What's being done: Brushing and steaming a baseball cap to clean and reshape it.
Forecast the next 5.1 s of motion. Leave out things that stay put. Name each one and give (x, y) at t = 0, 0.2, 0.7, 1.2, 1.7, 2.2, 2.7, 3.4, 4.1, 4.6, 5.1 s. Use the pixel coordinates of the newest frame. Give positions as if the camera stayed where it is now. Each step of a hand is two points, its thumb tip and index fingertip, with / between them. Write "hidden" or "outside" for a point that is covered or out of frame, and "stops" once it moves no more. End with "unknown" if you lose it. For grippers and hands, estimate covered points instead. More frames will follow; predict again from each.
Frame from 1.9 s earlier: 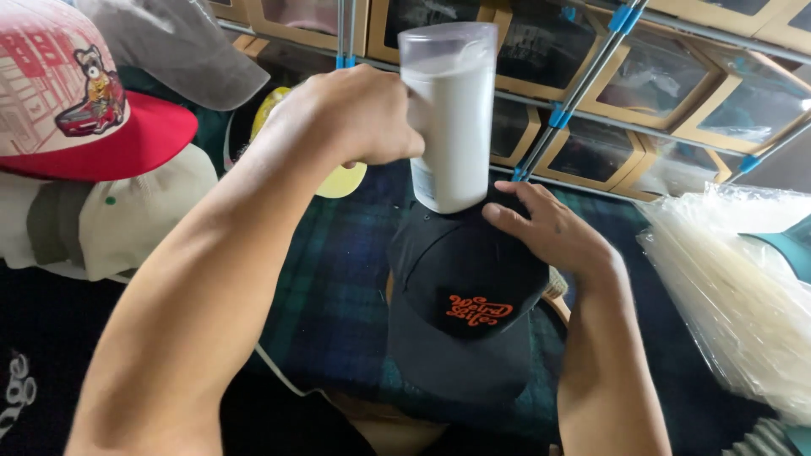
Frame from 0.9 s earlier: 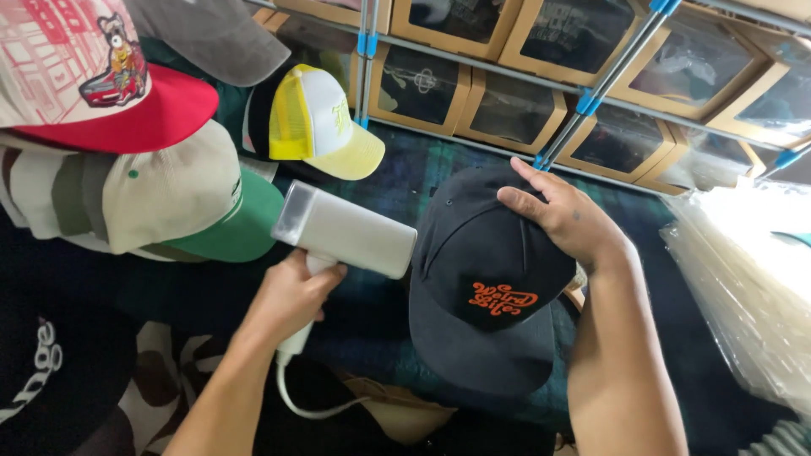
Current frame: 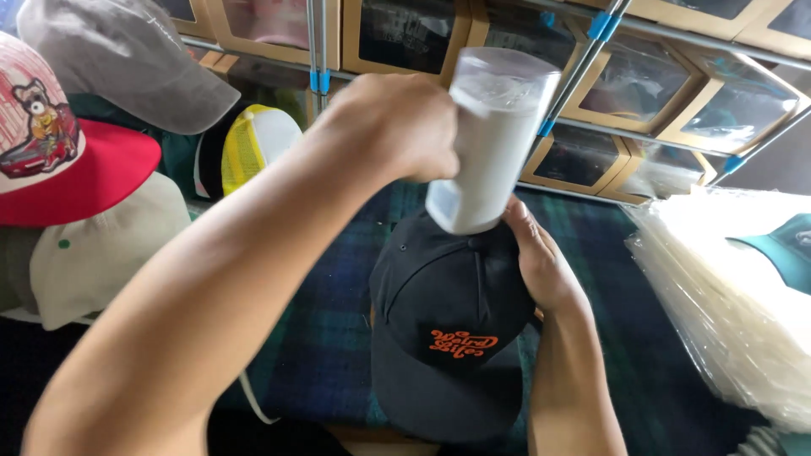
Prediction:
white handheld garment steamer: (488, 146) (497, 142) (415, 142) (330, 221) (315, 244) (312, 252) (353, 172) (505, 143) (435, 127) (340, 198) (370, 157)
left hand: (434, 158)/(424, 139) (454, 150)/(442, 135) (375, 168)/(363, 149) (324, 248)/(311, 258) (315, 279)/(304, 284) (319, 289)/(307, 296) (343, 229)/(314, 189) (460, 155)/(447, 127) (411, 141)/(384, 130) (330, 229)/(321, 235) (357, 200)/(313, 174)
right hand: (516, 201)/(474, 184) (510, 205)/(497, 176) (508, 206)/(496, 191) (501, 203)/(481, 193) (489, 208)/(476, 200) (486, 210)/(477, 203) (492, 210)/(478, 199) (517, 202)/(501, 180) (514, 199)/(512, 177) (509, 203)/(508, 179) (462, 252)/(482, 188)

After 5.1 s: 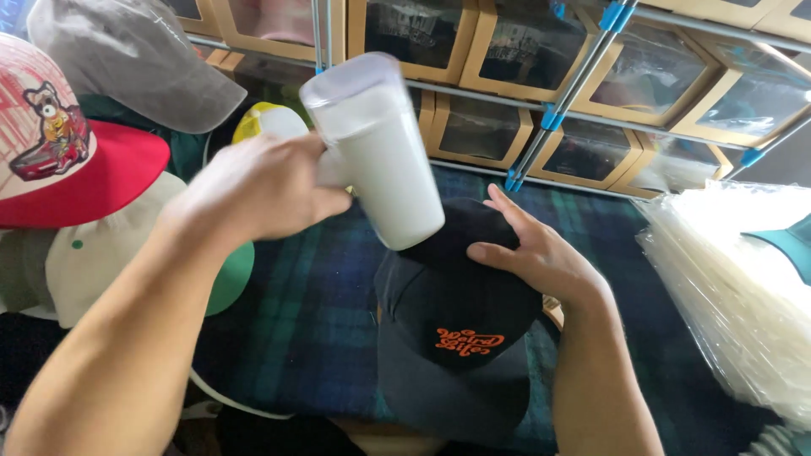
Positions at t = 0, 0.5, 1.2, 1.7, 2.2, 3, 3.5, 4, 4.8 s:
white handheld garment steamer: (375, 156) (512, 142) (314, 278) (353, 313) (757, 222) (554, 164) (558, 162) (530, 148) (549, 166)
black cap with orange lettering: (456, 317) (459, 317) (460, 314) (498, 347) (498, 347) (466, 324) (474, 321) (483, 327) (481, 326)
left hand: (363, 200)/(318, 174) (465, 156)/(452, 129) (320, 317)/(316, 324) (354, 391)/(358, 366) (482, 214)/(468, 190) (411, 202)/(443, 223) (412, 218)/(413, 186) (490, 273)/(426, 194) (498, 262)/(442, 194)
right hand: (468, 252)/(490, 186) (472, 250)/(488, 182) (469, 242)/(515, 172) outside/(453, 376) (713, 305)/(703, 333) (616, 205)/(587, 158) (626, 197)/(605, 148) (583, 180)/(572, 136) (604, 206)/(576, 162)

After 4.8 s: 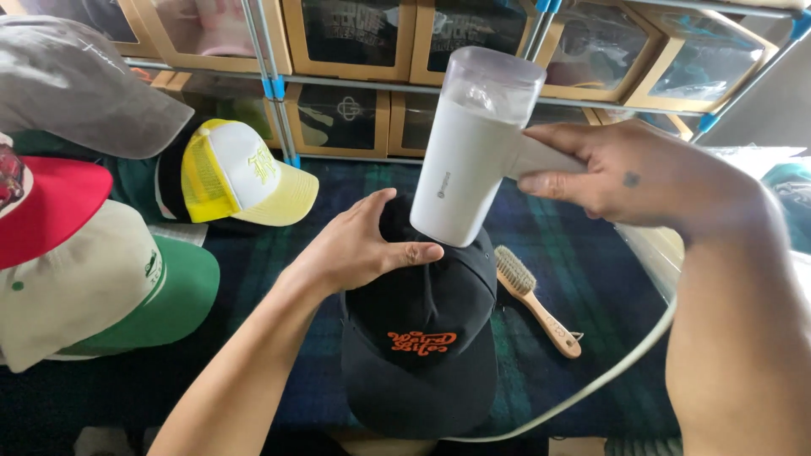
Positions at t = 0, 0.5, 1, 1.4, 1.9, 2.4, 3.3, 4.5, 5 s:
white handheld garment steamer: (475, 149) (478, 147) (516, 157) (539, 206) (453, 137) (452, 136) (574, 231) (551, 269) (513, 154)
left hand: (439, 251)/(389, 189) (437, 248)/(382, 188) (438, 242)/(385, 190) (440, 245)/(384, 194) (439, 249)/(391, 191) (437, 250)/(388, 192) (462, 212)/(443, 195) (432, 161)/(423, 149) (423, 154)/(420, 144)
right hand: (527, 183)/(504, 142) (531, 206)/(512, 153) (565, 198)/(561, 159) (568, 234)/(557, 229) (496, 177)/(494, 154) (498, 172)/(488, 145) (578, 298)/(575, 271) (564, 303)/(548, 311) (547, 202)/(547, 170)

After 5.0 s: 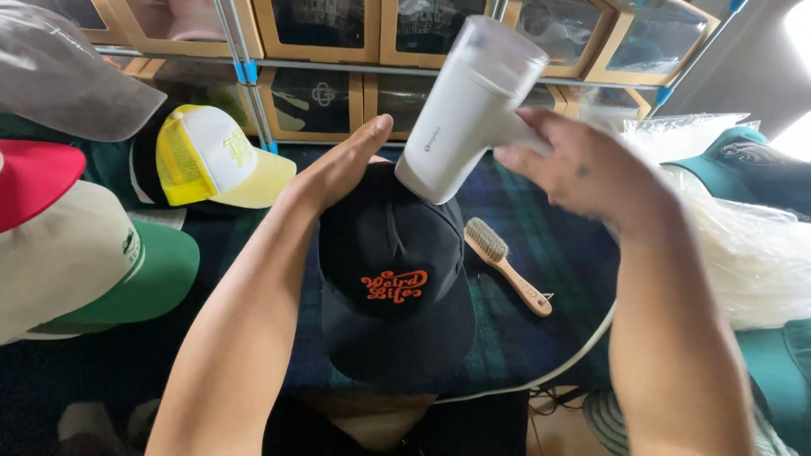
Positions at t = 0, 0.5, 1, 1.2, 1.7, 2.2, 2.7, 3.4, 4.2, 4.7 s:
white handheld garment steamer: (469, 114) (498, 132) (458, 124) (410, 102) (404, 97) (496, 135) (443, 97) (481, 194) (536, 246) (540, 258)
left hand: (386, 117)/(388, 118) (429, 266)/(408, 218) (415, 380)/(430, 351) (408, 371)/(431, 349) (406, 372)/(433, 349) (407, 370)/(431, 346) (400, 224)/(390, 187) (398, 161)/(398, 158) (402, 173)/(409, 167) (408, 170)/(412, 166)
right hand: (499, 154)/(502, 130) (536, 157)/(552, 123) (501, 156)/(492, 124) (446, 130)/(444, 96) (432, 122)/(453, 114) (533, 182)/(535, 146) (475, 113)/(485, 108) (497, 210)/(494, 223) (549, 287)/(535, 279) (543, 301)/(538, 280)

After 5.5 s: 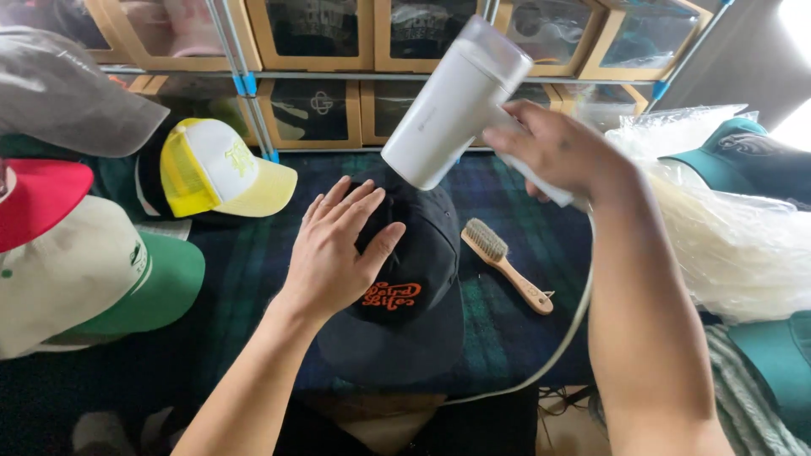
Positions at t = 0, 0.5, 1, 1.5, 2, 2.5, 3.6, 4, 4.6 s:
white handheld garment steamer: (456, 106) (546, 207) (494, 319) (311, 305) (474, 311) (443, 316) (554, 334) (526, 296) (526, 280)
black cap with orange lettering: (397, 276) (386, 274) (390, 272) (397, 264) (388, 268) (384, 268) (372, 284) (385, 269) (383, 269)
left hand: (400, 230)/(383, 192) (356, 236)/(325, 192) (344, 356)/(359, 326) (278, 373)/(342, 320) (317, 348)/(359, 317) (315, 343)/(365, 313) (313, 261)/(305, 217) (407, 180)/(414, 172) (396, 171)/(399, 171)
right hand: (491, 137)/(496, 126) (553, 251)/(558, 241) (531, 383)/(536, 341) (361, 357)/(362, 287) (513, 377)/(511, 338) (480, 387)/(472, 329) (538, 385)/(537, 375) (503, 348)/(531, 305) (517, 338)/(536, 333)

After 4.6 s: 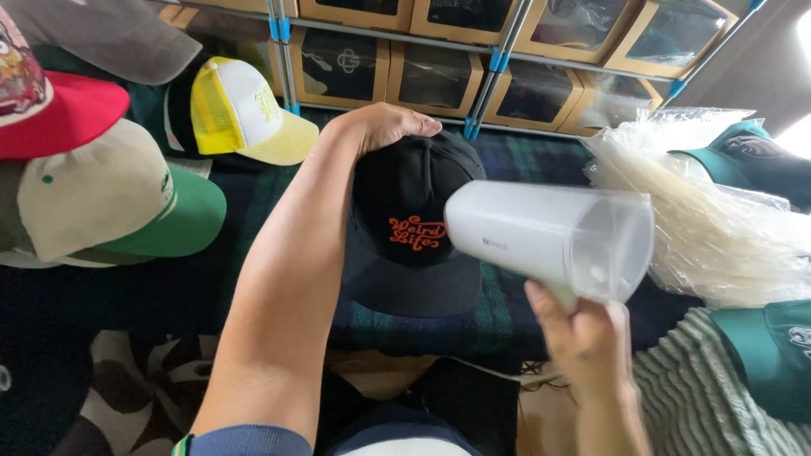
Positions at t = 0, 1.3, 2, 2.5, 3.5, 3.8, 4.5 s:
white handheld garment steamer: (549, 241) (552, 257) (565, 211) (597, 203) (337, 150) (428, 113) (403, 91)
left hand: (440, 126)/(437, 129) (443, 128)/(439, 130) (443, 131)/(435, 126) (420, 83)/(405, 108) (349, 219)/(340, 218) (403, 174)/(391, 155) (381, 143)/(366, 148)
right hand: (536, 290)/(550, 291) (525, 294)/(535, 267) (551, 239)/(545, 246) (580, 237)/(578, 235) (429, 127)/(411, 123) (425, 116)/(411, 119) (416, 127)/(413, 144)

